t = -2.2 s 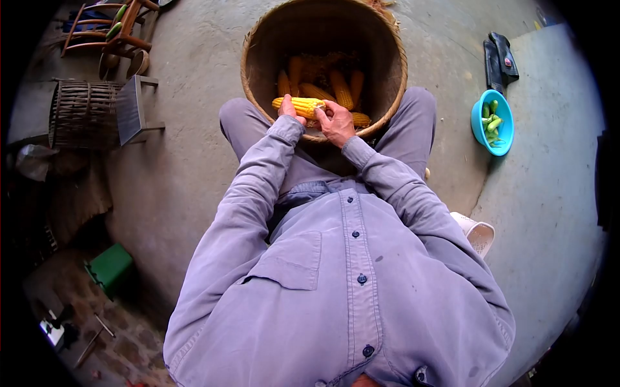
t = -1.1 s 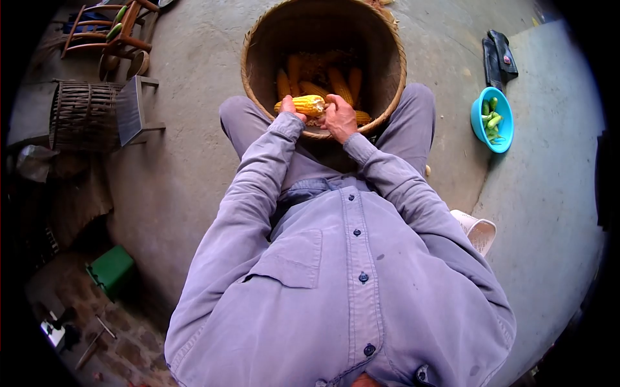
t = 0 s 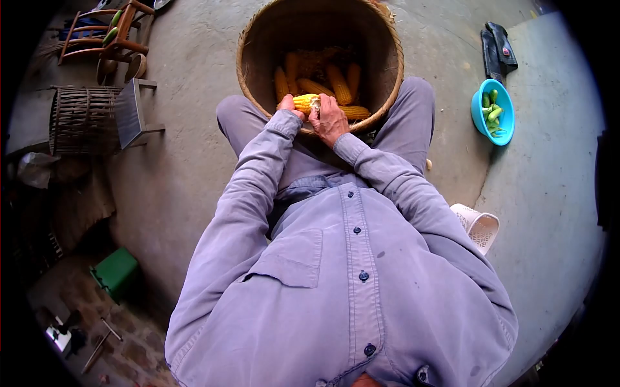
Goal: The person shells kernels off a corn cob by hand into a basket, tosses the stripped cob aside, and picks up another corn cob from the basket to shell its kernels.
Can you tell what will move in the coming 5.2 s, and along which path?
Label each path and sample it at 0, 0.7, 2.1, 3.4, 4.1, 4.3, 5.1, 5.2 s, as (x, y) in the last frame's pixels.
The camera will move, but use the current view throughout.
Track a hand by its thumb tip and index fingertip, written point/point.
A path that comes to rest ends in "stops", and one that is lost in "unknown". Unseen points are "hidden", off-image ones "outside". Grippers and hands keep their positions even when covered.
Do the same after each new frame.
yellow corn cob: (302, 104) (301, 104) (305, 103) (294, 95) stops
left hand: (289, 93)/(299, 95) (285, 92)/(296, 94) (290, 93)/(302, 95) (284, 79)/(292, 82) (275, 84)/(286, 87) stops
right hand: (313, 110)/(320, 99) (317, 106)/(323, 99) (324, 99)/(322, 93) (313, 99)/(312, 104) (316, 101)/(312, 105) (315, 101)/(311, 107) (316, 97)/(310, 98) (318, 96)/(313, 95)

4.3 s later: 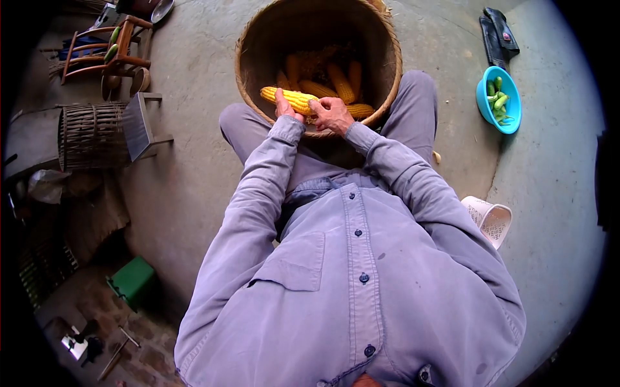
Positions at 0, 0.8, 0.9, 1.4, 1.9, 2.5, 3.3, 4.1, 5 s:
right hand: (314, 103)/(311, 109) (315, 99)/(310, 100) (318, 98)/(313, 97) stops

